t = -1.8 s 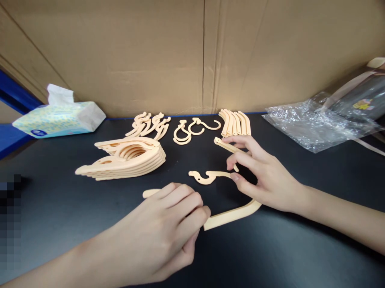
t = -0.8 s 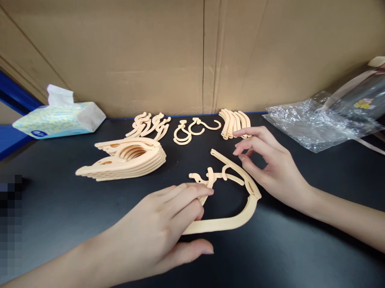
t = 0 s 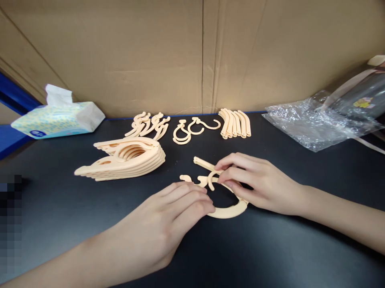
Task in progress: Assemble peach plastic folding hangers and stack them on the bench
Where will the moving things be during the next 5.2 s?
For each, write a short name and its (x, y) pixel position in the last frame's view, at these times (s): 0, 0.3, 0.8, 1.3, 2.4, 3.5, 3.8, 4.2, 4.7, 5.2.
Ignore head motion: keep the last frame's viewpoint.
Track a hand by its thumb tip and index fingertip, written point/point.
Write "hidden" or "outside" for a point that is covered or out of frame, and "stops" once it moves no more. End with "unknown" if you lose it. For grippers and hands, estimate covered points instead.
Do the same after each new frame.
peach plastic folding hanger: (215, 194) (215, 199) (215, 204) (206, 205) (204, 204) (205, 208) (209, 209) (210, 211) (212, 212) (210, 208)
peach plastic hanger clip: (205, 181) (205, 181) (205, 181) hidden hidden (218, 175) (217, 171) (218, 167) (220, 167) (222, 166)
left hand: (187, 213)/(216, 215) (197, 212)/(218, 214) (196, 213)/(217, 216) (190, 193)/(210, 193) (186, 196)/(202, 189) (186, 199)/(206, 196) (191, 207)/(208, 202) (189, 231)/(210, 217) (210, 260)/(208, 223) (210, 252)/(204, 217)
right hand: (230, 182)/(221, 185) (232, 189)/(221, 195) (233, 197)/(223, 203) (234, 204)/(222, 210) (222, 206)/(203, 180) (225, 188)/(218, 184) (225, 183)/(218, 178) (228, 174)/(220, 171) (228, 184)/(207, 177) (230, 180)/(209, 172)

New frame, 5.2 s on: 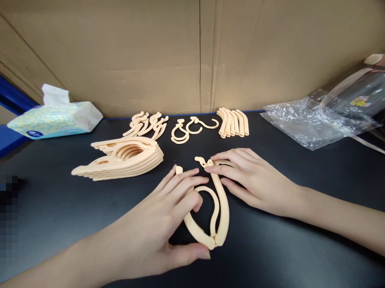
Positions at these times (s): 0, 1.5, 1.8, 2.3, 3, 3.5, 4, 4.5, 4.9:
peach plastic folding hanger: (206, 206) (190, 196) (188, 187) (186, 183) (184, 189) (183, 199) (185, 197) (185, 192) (186, 189)
peach plastic hanger clip: (218, 165) (235, 175) (233, 169) (229, 164) (233, 166) (233, 168) (232, 170) (233, 174) (237, 170)
left hand: (205, 250)/(200, 215) (180, 222)/(213, 202) (177, 217)/(212, 202) (177, 209)/(211, 193) (189, 202)/(200, 195) (187, 202)/(189, 213) (195, 221)/(202, 218) (194, 220)/(208, 188) (193, 212)/(213, 197)
right hand: (226, 179)/(205, 171) (223, 177)/(213, 166) (230, 172)/(219, 170) (236, 165)/(224, 169) (225, 170)/(218, 165) (224, 167)/(225, 172) (227, 166)/(228, 173) (225, 171)/(225, 176) (226, 169)/(222, 171)

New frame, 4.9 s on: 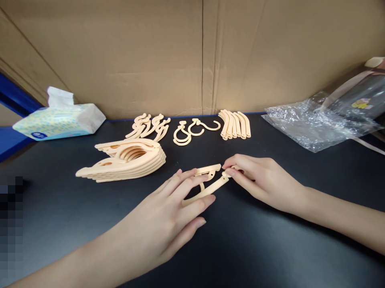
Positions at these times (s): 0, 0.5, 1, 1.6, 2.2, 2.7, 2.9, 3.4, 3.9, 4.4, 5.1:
peach plastic folding hanger: (190, 190) (190, 191) (188, 188) (185, 188) (190, 197) (193, 200) (193, 201) (192, 198) (191, 197) (189, 195) (188, 195)
peach plastic hanger clip: (241, 172) (243, 173) (243, 173) (243, 174) (243, 175) (244, 176) (243, 170) (239, 178) (236, 195) (234, 187) (234, 186)
left hand: (198, 214)/(218, 199) (183, 206)/(214, 196) (186, 208)/(214, 185) (189, 204)/(211, 187) (195, 217)/(208, 214) (204, 224)/(197, 217) (206, 225)/(198, 217) (205, 220)/(204, 211) (199, 218)/(202, 216) (197, 211)/(205, 205) (196, 209)/(202, 202)
right hand: (230, 171)/(226, 173) (232, 172)/(227, 173) (231, 172)/(226, 174) (232, 173)/(226, 173) (230, 174)/(224, 172) (233, 175)/(227, 176) (235, 171)/(231, 174) (230, 182)/(226, 182) (235, 200)/(224, 199) (225, 197)/(224, 189) (226, 194)/(226, 191)

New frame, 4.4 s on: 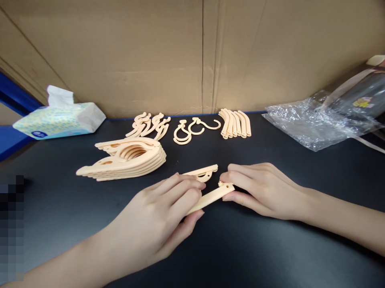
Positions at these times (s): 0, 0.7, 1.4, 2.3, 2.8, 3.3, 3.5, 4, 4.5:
left hand: (197, 209)/(205, 203) (196, 207)/(203, 200) (194, 206)/(196, 208) (195, 208)/(203, 207) (196, 206)/(203, 206) (198, 210)/(203, 213) (199, 211)/(202, 217) (198, 204)/(200, 199) (198, 204)/(205, 197)
right hand: (226, 196)/(224, 187) (226, 192)/(226, 189) (225, 191)/(225, 190) (225, 196)/(227, 199) (224, 196)/(230, 202) (226, 197)/(237, 209) (226, 196)/(233, 204) (225, 193)/(230, 192) (226, 193)/(227, 192)

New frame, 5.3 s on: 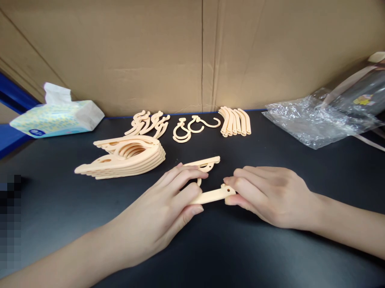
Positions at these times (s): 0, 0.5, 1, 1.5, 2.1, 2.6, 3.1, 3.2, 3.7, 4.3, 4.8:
peach plastic hanger clip: (236, 189) (240, 189) (241, 188) (244, 191) (246, 192) (248, 192) (248, 193) (249, 195) (250, 205) (247, 205) (245, 204)
left hand: (198, 206)/(201, 208) (198, 205)/(204, 205) (197, 205)/(202, 204) (199, 205)/(201, 206) (198, 205)/(199, 208) (198, 206)/(198, 206) (198, 204)/(203, 201) (199, 207)/(201, 205) (201, 212)/(198, 204) (195, 200)/(209, 178) (199, 203)/(210, 177)
right hand: (228, 198)/(232, 189) (226, 196)/(232, 191) (225, 192)/(232, 193) (225, 194)/(237, 197) (226, 195)/(239, 197) (226, 194)/(245, 198) (225, 195)/(241, 195) (225, 197)/(241, 198) (225, 217)/(240, 210) (228, 234)/(231, 217) (226, 196)/(237, 197)

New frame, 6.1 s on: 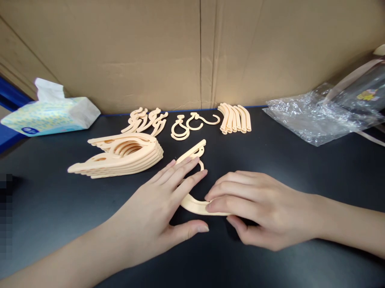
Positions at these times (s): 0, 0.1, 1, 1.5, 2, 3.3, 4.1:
peach plastic folding hanger: (191, 182) (192, 179) (205, 179) (209, 195) (214, 200) (207, 199) (205, 195)
peach plastic hanger clip: (217, 203) (216, 198) (219, 168) (215, 178) (217, 180) (198, 205) (197, 203)
left hand: (204, 226)/(208, 174) (203, 225)/(207, 174) (179, 207)/(213, 192) (176, 205)/(217, 201) (183, 200)/(214, 191) (200, 218)/(210, 177) (200, 215)/(208, 178)
right hand: (232, 216)/(210, 213) (231, 207)/(209, 206) (232, 171)/(217, 174) (228, 171)/(220, 171) (227, 175)/(219, 175) (221, 223)/(210, 194) (220, 202)/(209, 169)

